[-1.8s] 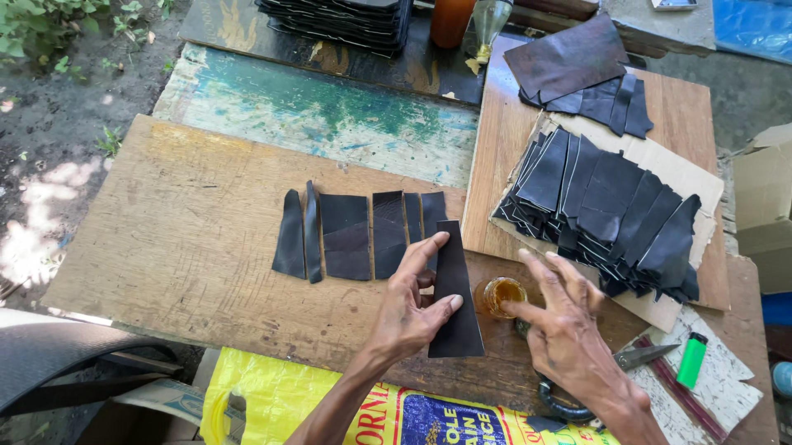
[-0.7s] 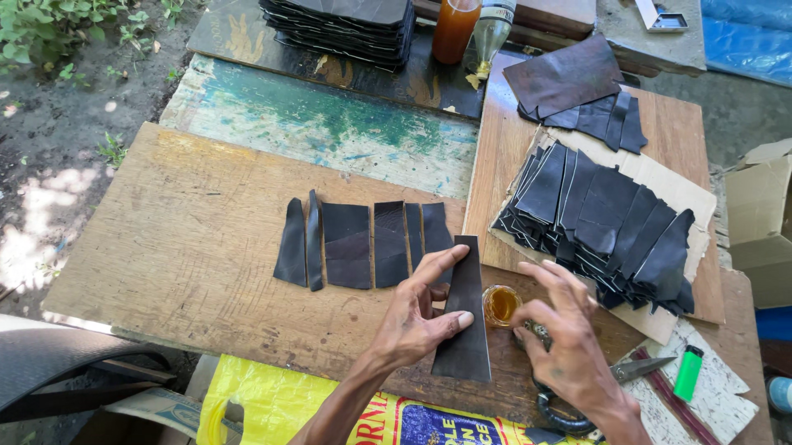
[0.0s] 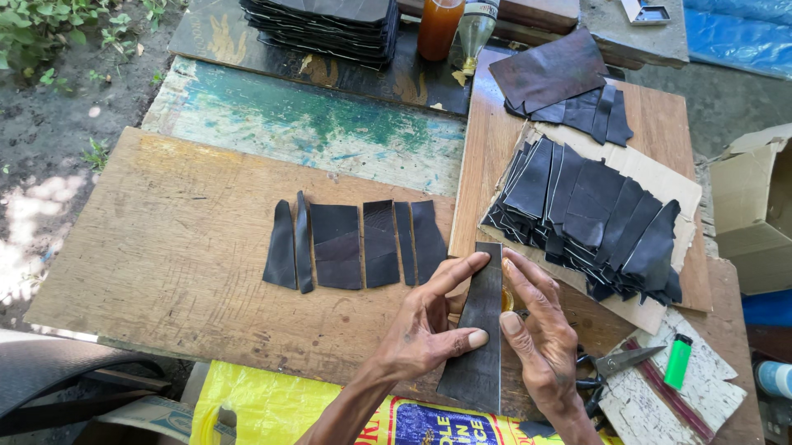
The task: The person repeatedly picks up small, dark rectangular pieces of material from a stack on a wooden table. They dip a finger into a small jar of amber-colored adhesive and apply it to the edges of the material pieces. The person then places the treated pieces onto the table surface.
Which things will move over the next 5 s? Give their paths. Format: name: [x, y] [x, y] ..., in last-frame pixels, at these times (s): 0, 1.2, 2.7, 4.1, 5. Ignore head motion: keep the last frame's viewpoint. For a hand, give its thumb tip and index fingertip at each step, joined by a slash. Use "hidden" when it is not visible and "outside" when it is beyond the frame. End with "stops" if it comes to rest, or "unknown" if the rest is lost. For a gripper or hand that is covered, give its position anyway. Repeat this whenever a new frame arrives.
wide tapered black leather strip: [478, 328] [480, 323] [476, 286] [463, 264] [474, 289]
left hand: [489, 342]/[488, 256] [488, 336]/[486, 250] [490, 320]/[477, 239] [478, 298]/[458, 220] [483, 323]/[470, 237]
right hand: [506, 316]/[507, 268] [509, 325]/[510, 285] [512, 338]/[504, 291] [492, 353]/[498, 309] [517, 338]/[496, 287]

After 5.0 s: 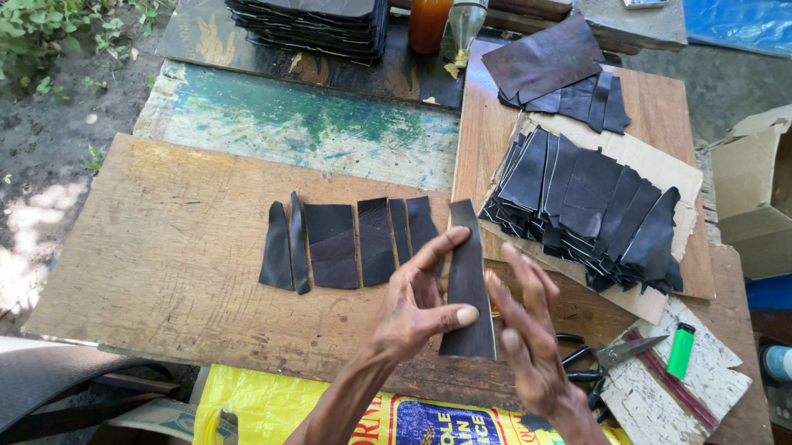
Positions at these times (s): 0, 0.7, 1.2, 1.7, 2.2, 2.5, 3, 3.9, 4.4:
wide tapered black leather strip: [468, 282] [460, 339] [402, 341] [282, 132] [292, 146] [301, 151] stops
left hand: [475, 317]/[462, 230] [438, 363]/[483, 290] [376, 365]/[414, 301] [285, 144]/[279, 98] [290, 158]/[280, 109] [303, 136]/[293, 91] [564, 164]/[572, 131] [544, 161]/[547, 136] [568, 183]/[591, 134]
right hand: [511, 331]/[489, 280] [513, 316]/[510, 258] [512, 330]/[504, 300] [535, 313]/[513, 303] [527, 314]/[499, 300] [532, 327]/[510, 309] [542, 331]/[520, 313] [570, 318]/[551, 283] [565, 322]/[542, 290]

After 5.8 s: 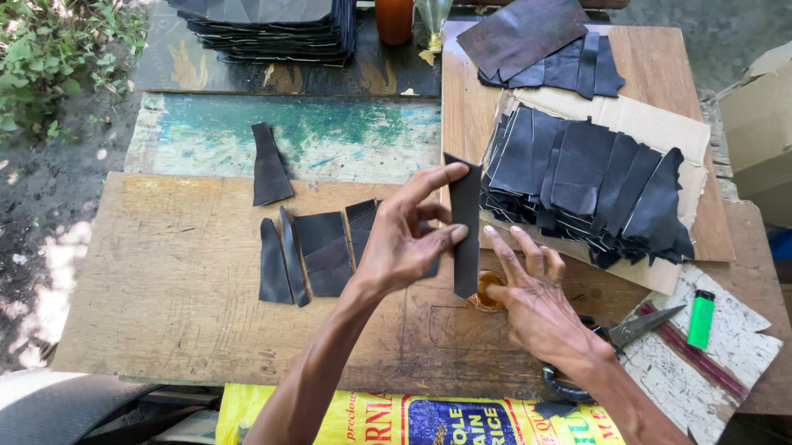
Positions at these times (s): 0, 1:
narrow pointed black leather strip: [465, 225] [441, 290]
left hand: [465, 235]/[464, 167] [442, 292]/[414, 230]

